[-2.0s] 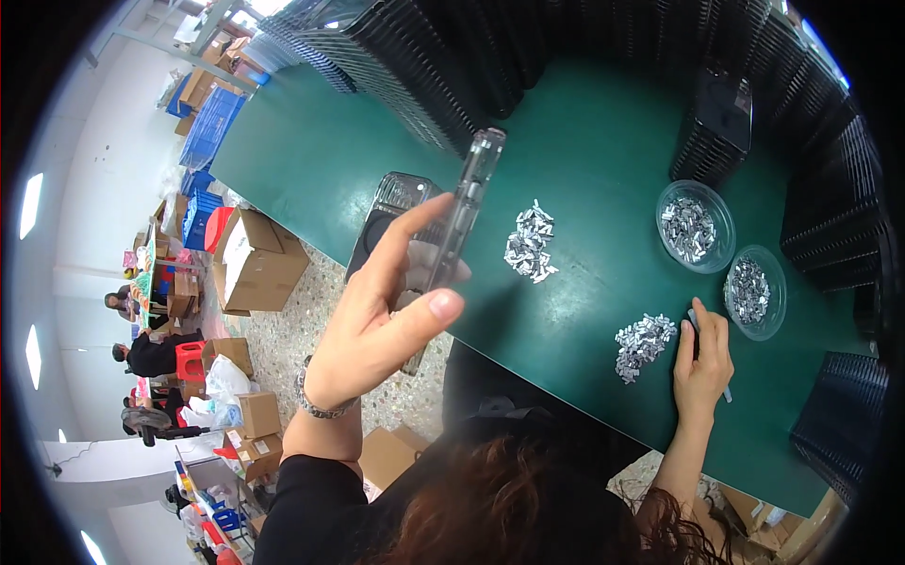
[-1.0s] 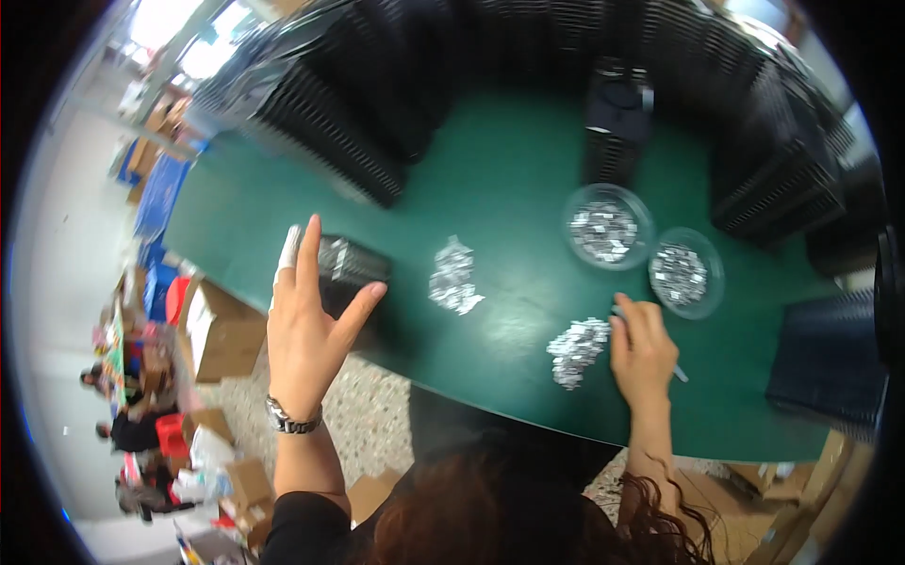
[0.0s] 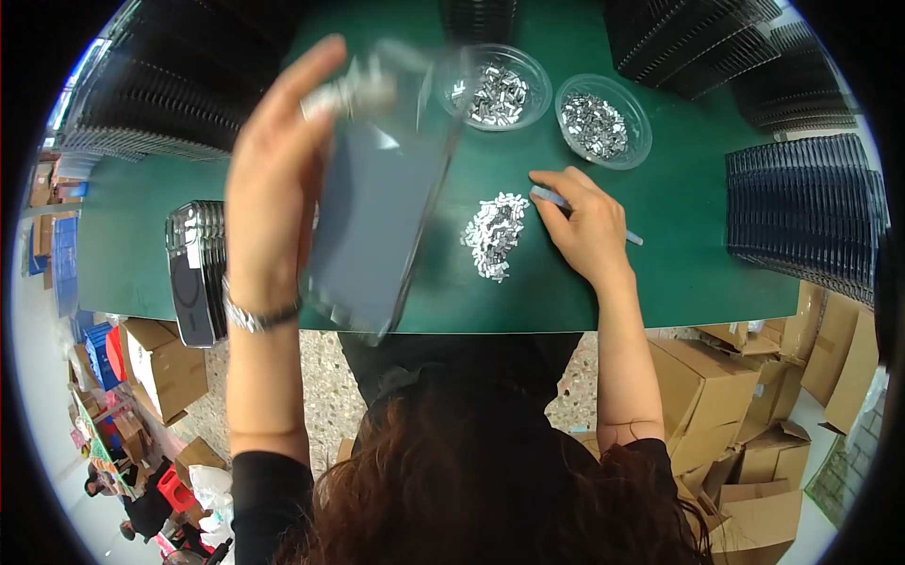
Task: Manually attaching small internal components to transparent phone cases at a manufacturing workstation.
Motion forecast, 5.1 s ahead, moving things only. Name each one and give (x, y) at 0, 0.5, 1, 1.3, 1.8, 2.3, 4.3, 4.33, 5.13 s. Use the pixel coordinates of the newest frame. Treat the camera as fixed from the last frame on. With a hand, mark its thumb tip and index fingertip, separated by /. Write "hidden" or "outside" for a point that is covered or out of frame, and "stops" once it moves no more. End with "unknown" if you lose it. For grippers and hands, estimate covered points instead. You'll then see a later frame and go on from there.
transparent phone case with dark back: (385, 191) (431, 339) (385, 309) (401, 313) (413, 312) (426, 323) (415, 337) (414, 337) (383, 330)
light blue pen-shaped tool: (585, 216) (570, 249) (568, 246) (568, 250) (575, 252) (499, 278) (506, 295) (507, 294) (441, 214)
left hand: (315, 108)/(328, 58) (406, 281)/(438, 271) (361, 266)/(375, 275) (379, 274)/(383, 278) (397, 276)/(400, 271) (417, 283)/(414, 275) (411, 301)/(411, 288) (411, 300)/(411, 286) (365, 297)/(364, 289)
right hand: (538, 198)/(535, 180) (531, 236)/(533, 226) (530, 239)/(534, 232) (533, 237)/(538, 233) (540, 237)/(546, 233) (468, 267)/(469, 255) (447, 305)/(439, 274) (448, 303)/(441, 273) (387, 231)/(382, 213)

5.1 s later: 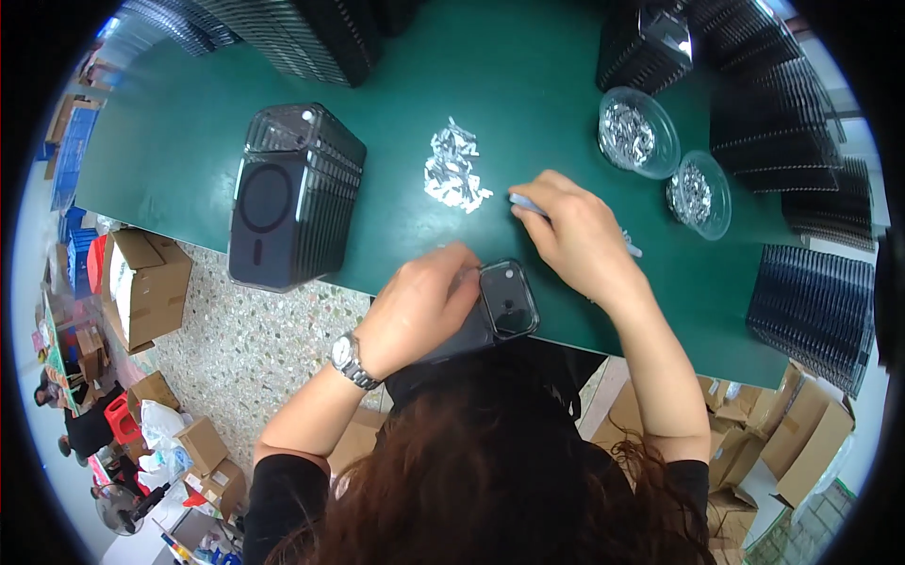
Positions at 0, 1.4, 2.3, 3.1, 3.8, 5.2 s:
transparent phone case with dark back: (470, 314) (502, 279) (493, 297) (506, 309) (512, 320) (266, 187)
light blue pen-shaped tool: (574, 225) (585, 249) (582, 253) (591, 275) (604, 288) (660, 289)
left hand: (474, 277)/(472, 267) (505, 240)/(500, 229) (502, 259)/(496, 253) (498, 266)/(500, 256) (508, 275)/(508, 266) (314, 212)/(239, 155)
right hand: (519, 220)/(512, 201) (526, 255)/(528, 241) (527, 261)/(535, 253) (527, 273)/(537, 269) (547, 286)/(554, 276) (643, 255)/(645, 234)

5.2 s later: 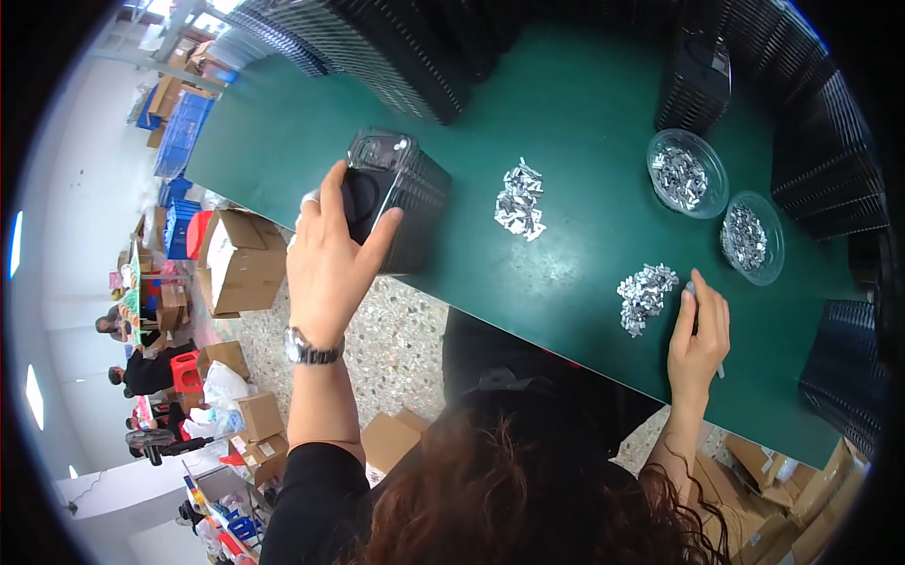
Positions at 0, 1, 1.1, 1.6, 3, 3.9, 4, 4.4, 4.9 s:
transparent phone case with dark back: (704, 59) (704, 59) (704, 59) (710, 91) (612, 148) (621, 232) (625, 228) (390, 185) (573, 365)
stack of phone cases: (694, 88) (694, 88) (694, 88) (696, 113) (593, 165) (593, 237) stops
light blue pen-shaped tool: (706, 331) (699, 333) (697, 332) (703, 340) (720, 247) (688, 340) (688, 338) (693, 335) (740, 365)
left hand: (402, 215)/(350, 164) (697, 4)/(665, 2) outside/(658, 12) (684, 30)/(707, 60) (622, 72)/(647, 122) (628, 243)/(638, 146) (622, 231)/(633, 132) (305, 166)/(395, 95) (576, 315)/(582, 303)
right hand: (692, 294)/(695, 274) (668, 298)/(683, 282) (666, 296)/(681, 282) (668, 301)/(677, 290) (712, 228)/(711, 216) (667, 306)/(669, 302) (666, 304)/(669, 302) (677, 305)/(681, 306) (706, 344)/(719, 334)

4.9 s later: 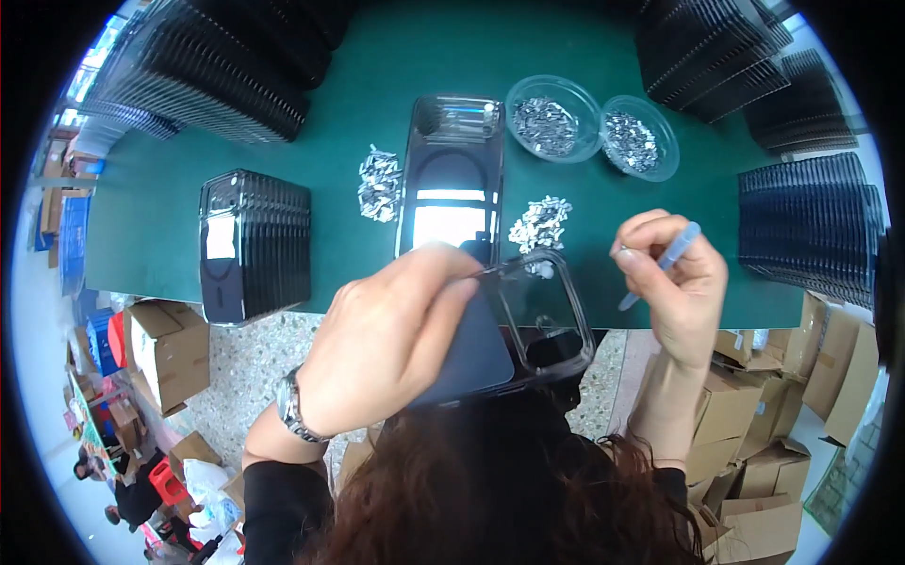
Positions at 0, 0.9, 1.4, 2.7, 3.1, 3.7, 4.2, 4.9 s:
transparent phone case with dark back: (481, 336) (509, 378) (500, 384) (478, 384) (405, 364) (386, 347) (419, 313) (458, 292)
light blue pen-shaped tool: (660, 266) (592, 332) (595, 349) (591, 294) (417, 102) (360, 111) (503, 178) (556, 200)
left hand: (452, 288)/(455, 273) (515, 334)/(502, 328) (509, 350)/(492, 344) (474, 353)/(470, 343) (392, 332)/(393, 326) (365, 309)/(371, 300) (400, 247)/(406, 242) (453, 233)/(445, 223)
right hand: (613, 259)/(623, 244) (558, 332)/(554, 318) (543, 358)/(532, 322) (530, 275)/(513, 230) (390, 152)/(392, 136) (335, 153)/(343, 142) (474, 226)/(438, 217) (504, 227)/(502, 211)

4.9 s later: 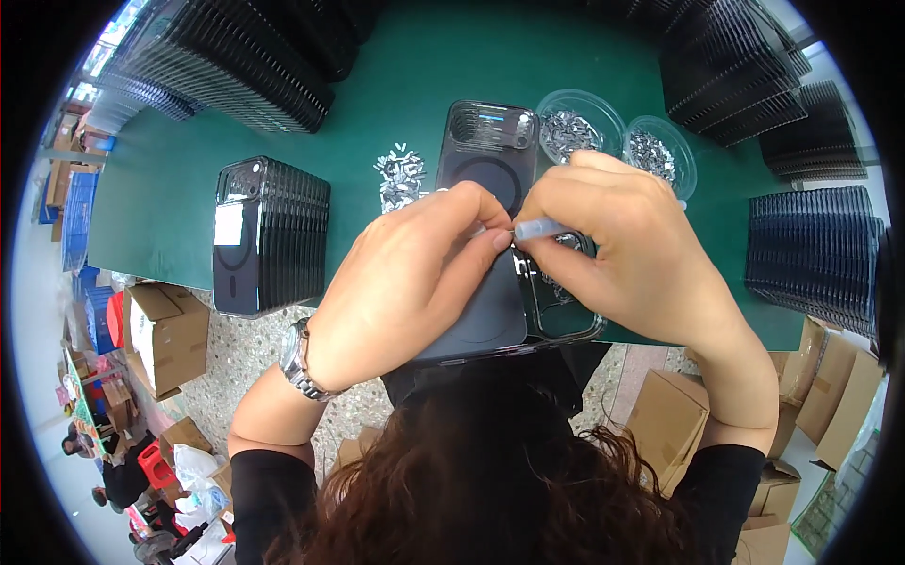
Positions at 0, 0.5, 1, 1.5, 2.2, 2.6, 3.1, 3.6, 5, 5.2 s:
transparent phone case with dark back: (495, 297) (492, 301) (491, 310) (491, 302) (417, 262) (231, 234) stops
transparent phone case with dark back: (486, 177) (486, 177) (486, 177) (486, 177) (486, 177) (486, 177) (486, 177) (456, 138) (457, 332) (452, 330)
light blue pen-shaped tool: (597, 218) (582, 221) (589, 240) (623, 259) (611, 213) (654, 235) (629, 272) (626, 268) (530, 254) (523, 251)
left hand: (495, 239)/(488, 228) (484, 253)/(497, 233) (477, 263)/(488, 241) (474, 255)/(485, 237) (378, 301)/(383, 215) (261, 256)/(205, 217) (408, 178)/(320, 72) (485, 126)/(448, 39) (452, 275)/(452, 260) (445, 278)/(444, 262)
right hand: (544, 238)/(545, 223) (533, 243)/(541, 223) (538, 249)/(541, 228) (543, 262)/(527, 220) (549, 217)/(542, 165) (637, 209)/(635, 177) (600, 247)/(602, 227) (587, 248)/(587, 241) (494, 267)/(489, 249) (488, 275)/(468, 247)

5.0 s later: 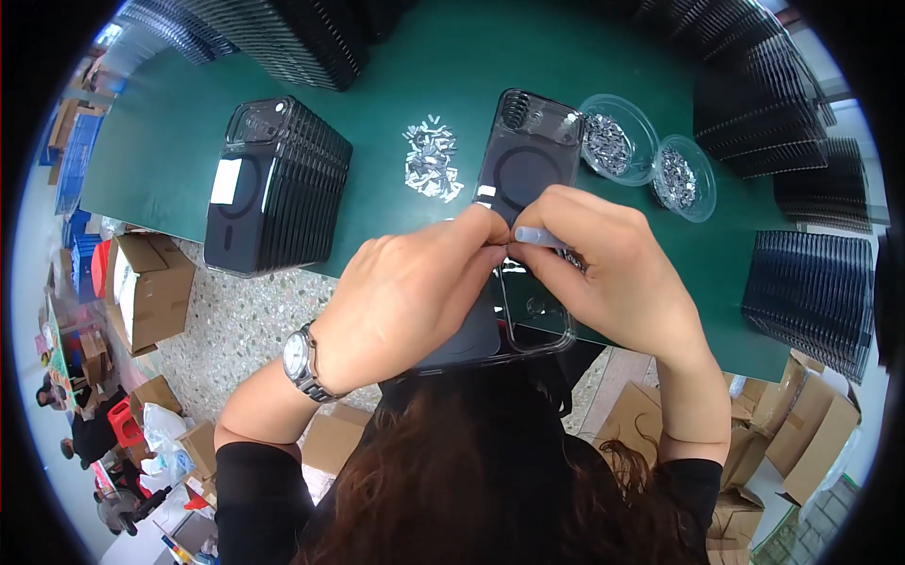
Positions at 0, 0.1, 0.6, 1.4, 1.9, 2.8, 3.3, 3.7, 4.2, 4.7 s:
transparent phone case with dark back: (481, 314) (476, 311) (459, 289) (435, 292) (425, 281) (530, 333) (525, 325) (538, 318) (545, 321) (531, 327)
light blue pen-shaped tool: (573, 244) (569, 240) (577, 216) (487, 84) (446, 76) (630, 265) (657, 280) (662, 278) (666, 287) (665, 288)
left hand: (487, 253)/(489, 238) (478, 256)/(480, 239) (434, 243)/(437, 226) (413, 250)/(415, 240) (398, 236)/(399, 228) (532, 276)/(534, 262) (542, 271)/(542, 259) (549, 261)/(559, 244) (558, 258)/(568, 238) (532, 267)/(563, 257)
right hand: (532, 252)/(534, 232) (527, 259)/(515, 226) (501, 239)/(482, 199) (460, 117)/(457, 113) (415, 108)/(413, 96) (580, 282)/(583, 277) (584, 303)/(590, 276) (601, 289)/(604, 269) (601, 284)/(601, 226) (596, 298)/(599, 251)

